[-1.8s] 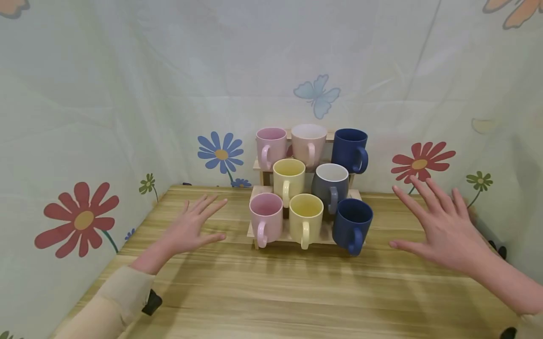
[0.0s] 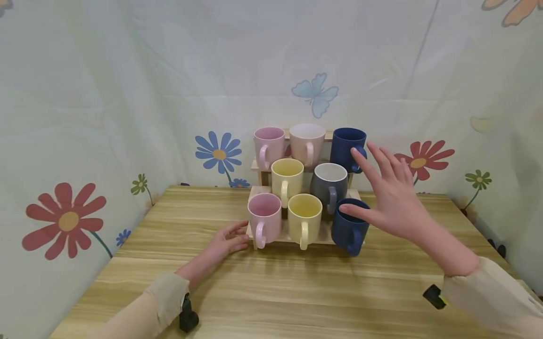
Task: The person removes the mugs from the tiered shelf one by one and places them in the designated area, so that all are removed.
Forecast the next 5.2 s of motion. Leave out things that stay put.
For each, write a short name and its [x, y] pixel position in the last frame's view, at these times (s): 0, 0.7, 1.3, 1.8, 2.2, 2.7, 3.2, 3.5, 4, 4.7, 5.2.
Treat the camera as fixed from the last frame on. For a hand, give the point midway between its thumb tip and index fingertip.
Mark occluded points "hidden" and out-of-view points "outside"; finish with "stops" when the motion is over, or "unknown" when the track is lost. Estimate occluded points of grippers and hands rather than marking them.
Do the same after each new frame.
pink mug: [270, 146] [270, 146] [270, 146] [270, 146] [270, 146] [268, 144] [269, 144] [270, 144] [265, 137] [266, 122] [290, 109]
right hand: [340, 181] [307, 169] [282, 156] [263, 152] [258, 155] [256, 158] [255, 162] [256, 161] [254, 153] [258, 140] [285, 130]

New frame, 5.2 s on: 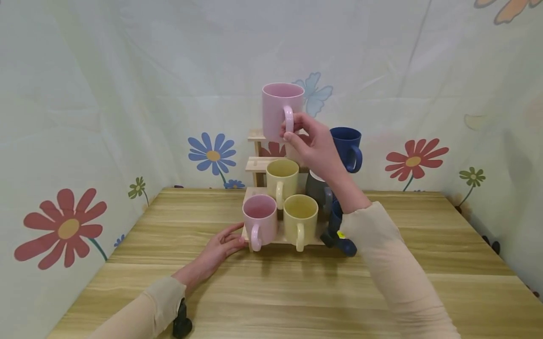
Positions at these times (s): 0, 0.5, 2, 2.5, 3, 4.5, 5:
pink mug: [283, 110] [322, 111] [407, 146] [404, 160] [388, 175] [368, 191] [365, 188]
right hand: [278, 131] [321, 131] [422, 156] [402, 173] [386, 185] [364, 200] [363, 200]

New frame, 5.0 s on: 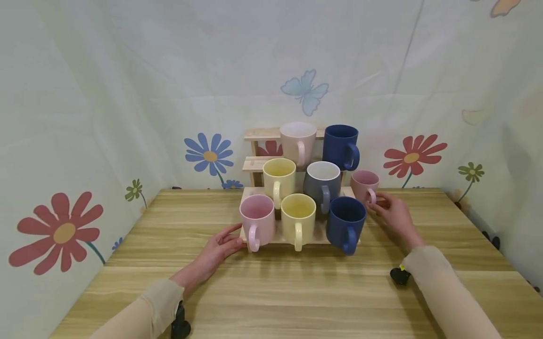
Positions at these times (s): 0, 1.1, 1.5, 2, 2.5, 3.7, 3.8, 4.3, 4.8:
right hand: [362, 198] [359, 195] [359, 195] [359, 195] [358, 196] [359, 196] [359, 196] [370, 178] [369, 149]

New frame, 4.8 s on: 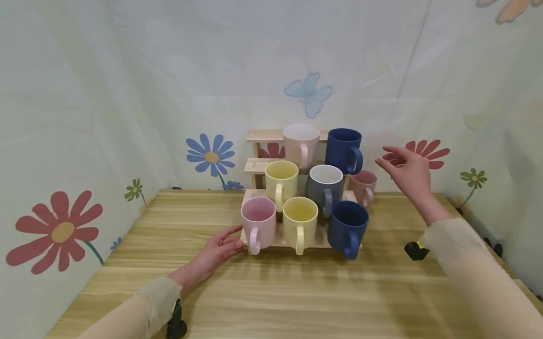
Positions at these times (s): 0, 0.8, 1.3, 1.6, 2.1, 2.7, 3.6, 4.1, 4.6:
pale peach mug with white interior: [301, 145] [301, 145] [301, 145] [301, 145] [301, 145] [301, 145] [301, 144] [300, 144] [303, 134]
right hand: [372, 153] [342, 141] [314, 151] [304, 156] [297, 158] [296, 160] [296, 161] [297, 159] [301, 148]

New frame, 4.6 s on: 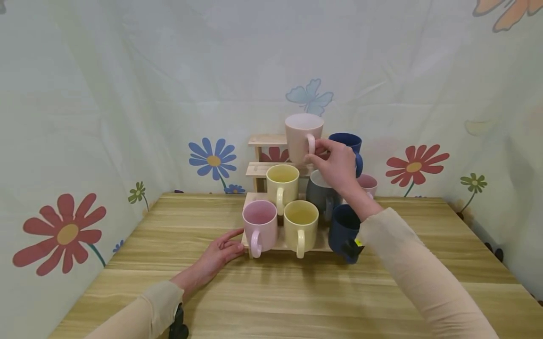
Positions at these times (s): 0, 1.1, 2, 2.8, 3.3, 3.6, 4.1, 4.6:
pale peach mug with white interior: [304, 137] [352, 102] [402, 127] [401, 168] [394, 183] [393, 188] stops
right hand: [301, 152] [350, 117] [396, 143] [395, 181] [391, 194] [390, 198] [389, 202] [392, 198]

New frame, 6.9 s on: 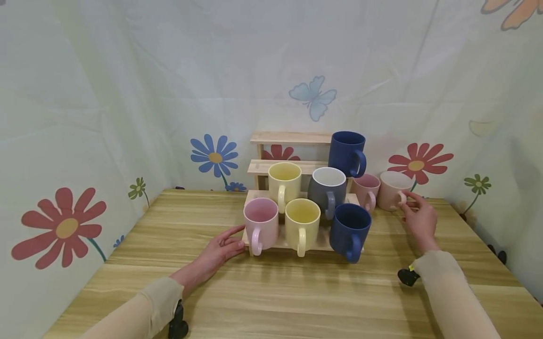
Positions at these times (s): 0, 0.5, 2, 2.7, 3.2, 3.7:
right hand: [395, 195] [394, 195] [385, 158] [367, 155] [357, 159] [351, 166]

